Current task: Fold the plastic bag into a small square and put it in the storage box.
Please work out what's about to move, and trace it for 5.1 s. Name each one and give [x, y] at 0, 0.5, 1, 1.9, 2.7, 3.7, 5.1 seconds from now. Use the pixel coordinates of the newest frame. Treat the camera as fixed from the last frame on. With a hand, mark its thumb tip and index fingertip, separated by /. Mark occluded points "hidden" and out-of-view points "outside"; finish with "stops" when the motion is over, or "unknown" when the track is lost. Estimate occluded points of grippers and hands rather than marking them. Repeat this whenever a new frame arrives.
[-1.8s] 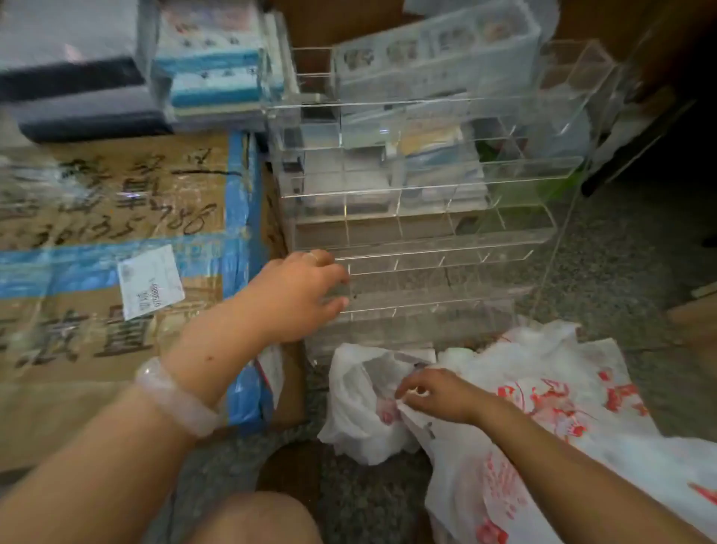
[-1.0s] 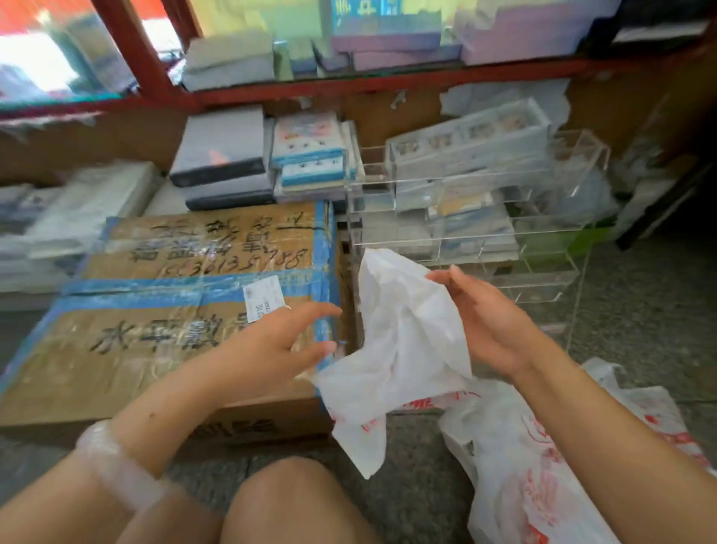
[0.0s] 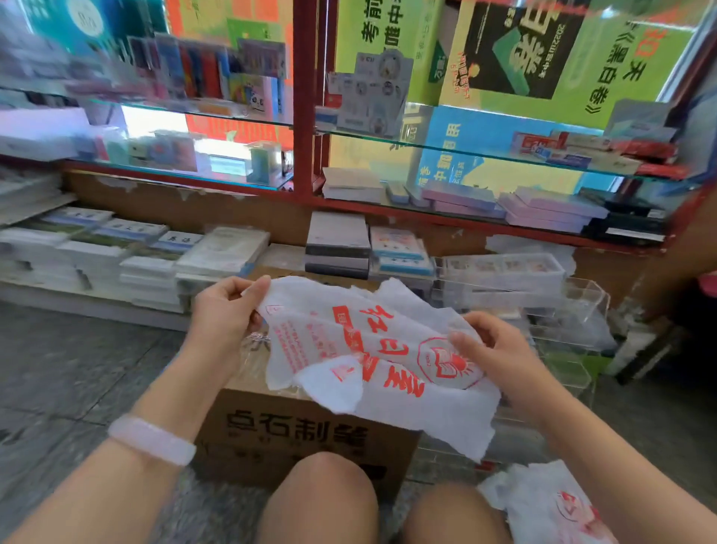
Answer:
white plastic bag with red print: [381, 353] [341, 289] [326, 300] [325, 331] [312, 358] [318, 374] [326, 369]
left hand: [267, 279]/[268, 293] [262, 234]/[258, 227] [259, 278]/[257, 295] [248, 359]/[246, 362] [266, 321]/[269, 318] [251, 314]/[257, 321] [301, 332]/[279, 312]
right hand: [446, 328]/[445, 325] [411, 265]/[406, 264] [371, 293]/[374, 276] [416, 341]/[424, 353] [341, 353]/[323, 307] [395, 289]/[399, 265] [384, 307]/[387, 312]

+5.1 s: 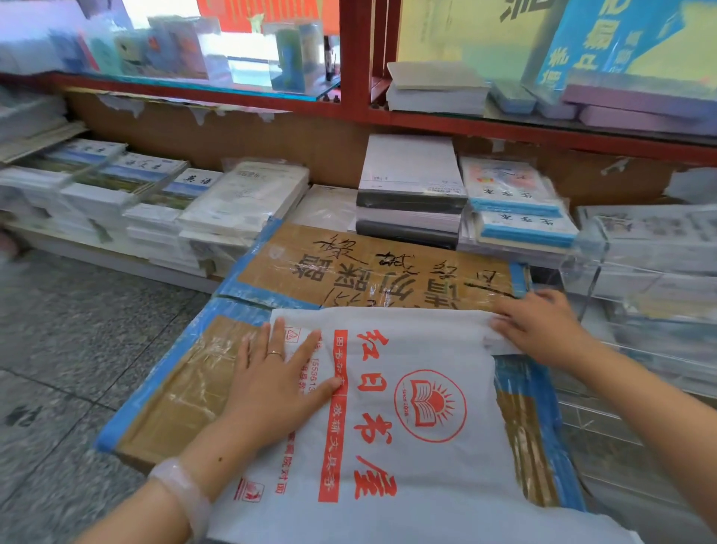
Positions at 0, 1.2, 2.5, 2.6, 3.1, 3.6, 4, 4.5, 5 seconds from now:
white plastic bag with red print: [387, 432] [380, 423] [383, 430] [385, 435] [392, 427] [390, 398] [397, 402] [408, 411] [399, 403]
left hand: [341, 378]/[309, 314] [332, 352]/[322, 301] outside/[298, 438] [269, 538]/[299, 462] [254, 390]/[261, 401] [272, 348]/[261, 373] [274, 357]/[266, 372] [270, 355]/[263, 350] [342, 365]/[347, 329]
right hand: [495, 312]/[499, 319] [369, 332]/[370, 299] outside/[479, 479] outside/[494, 518] [579, 404]/[597, 420] [526, 349]/[540, 362] [538, 350]/[537, 337] [332, 407]/[334, 359] [339, 394]/[339, 352]

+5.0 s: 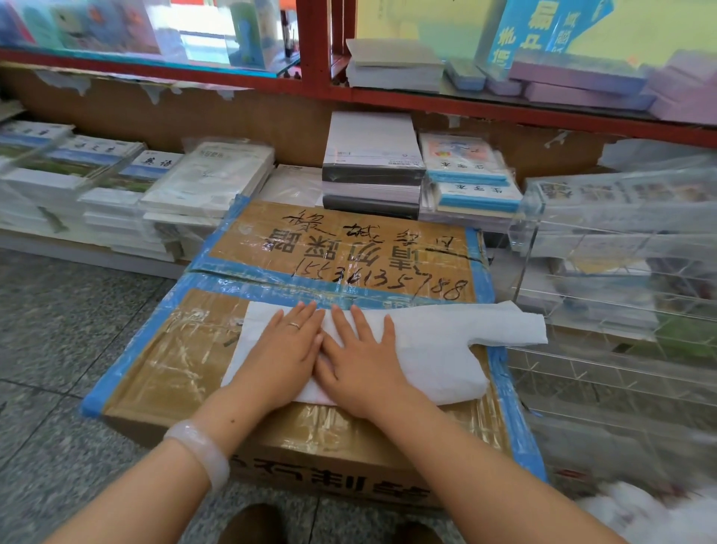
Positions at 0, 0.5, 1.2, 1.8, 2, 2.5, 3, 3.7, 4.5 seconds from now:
white plastic bag with red print: [370, 353] [347, 355] [318, 361] [302, 361] [304, 363] [305, 361] [323, 359] [340, 356] [333, 356]
left hand: [317, 323]/[320, 292] [286, 345]/[288, 294] [243, 337]/[219, 299] [261, 359]/[252, 316] [219, 372]/[201, 327] [216, 418]/[206, 354] [196, 350]/[199, 360] [204, 339]/[196, 344] [237, 339]/[228, 303]
right hand: [315, 349]/[313, 314] [327, 347]/[313, 311] [425, 317]/[414, 283] [318, 371]/[315, 330] [398, 371]/[391, 324] [384, 382]/[378, 364] [408, 381]/[409, 374] [295, 358]/[290, 311] [291, 360]/[288, 321]

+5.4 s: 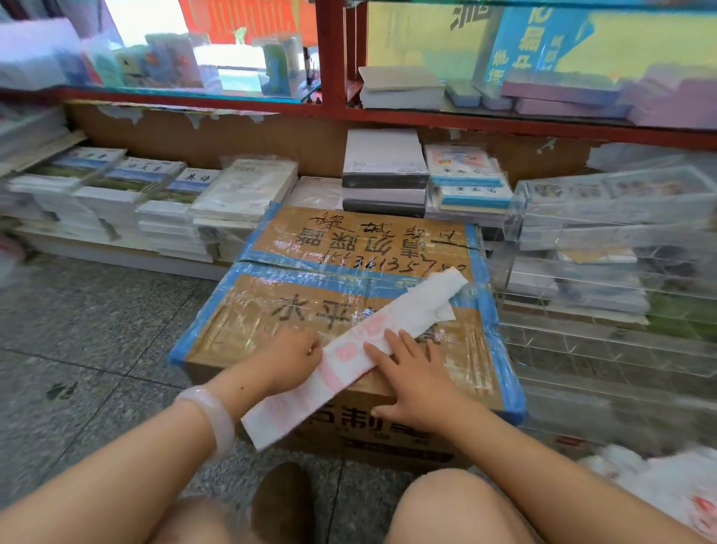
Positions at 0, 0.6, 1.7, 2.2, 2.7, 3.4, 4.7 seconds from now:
white plastic bag with red print: [353, 357] [373, 374] [391, 352] [393, 356] [397, 349] [386, 358] [342, 331]
left hand: [323, 348]/[324, 355] [371, 378]/[391, 333] [339, 340]/[337, 345] [341, 345]/[341, 337] [359, 370]/[345, 319] [314, 392]/[329, 358] [325, 331]/[331, 338]
right hand: [371, 400]/[364, 335] [363, 372]/[369, 331] [447, 330]/[447, 339] [362, 354]/[351, 323] [362, 351]/[349, 316] [453, 299]/[448, 274] [355, 327]/[351, 326]

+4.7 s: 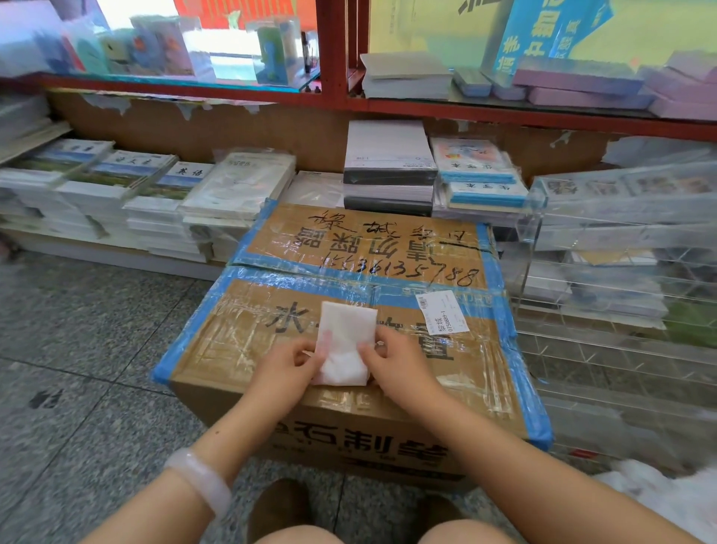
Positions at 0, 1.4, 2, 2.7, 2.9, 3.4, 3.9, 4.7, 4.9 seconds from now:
white plastic bag with red print: [345, 344] [341, 354] [340, 373] [326, 407] [332, 417] [523, 284] [645, 157] [576, 190] [571, 199]
left hand: [326, 345]/[333, 353] [321, 358]/[328, 361] [332, 374]/[325, 353] [313, 418]/[329, 423] [344, 407]/[354, 396] [519, 293]/[517, 283] [496, 294]/[506, 290] [517, 289]/[533, 287] [521, 292]/[537, 290]
right hand: [359, 340]/[355, 338] [356, 300]/[361, 280] [333, 356]/[312, 323] [306, 454]/[308, 351] [323, 416]/[327, 343] [546, 272]/[532, 265] [659, 133]/[662, 139] [589, 169]/[572, 164] [571, 185]/[560, 186]

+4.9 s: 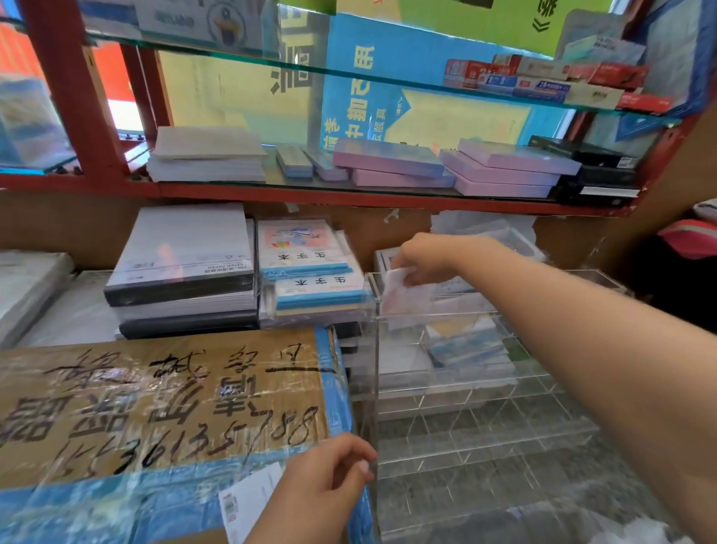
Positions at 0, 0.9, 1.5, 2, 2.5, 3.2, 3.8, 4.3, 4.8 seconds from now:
white plastic bag with red print: [406, 295] [401, 312] stops
right hand: [402, 282]/[392, 281] [412, 262]/[406, 267] outside outside outside outside unknown

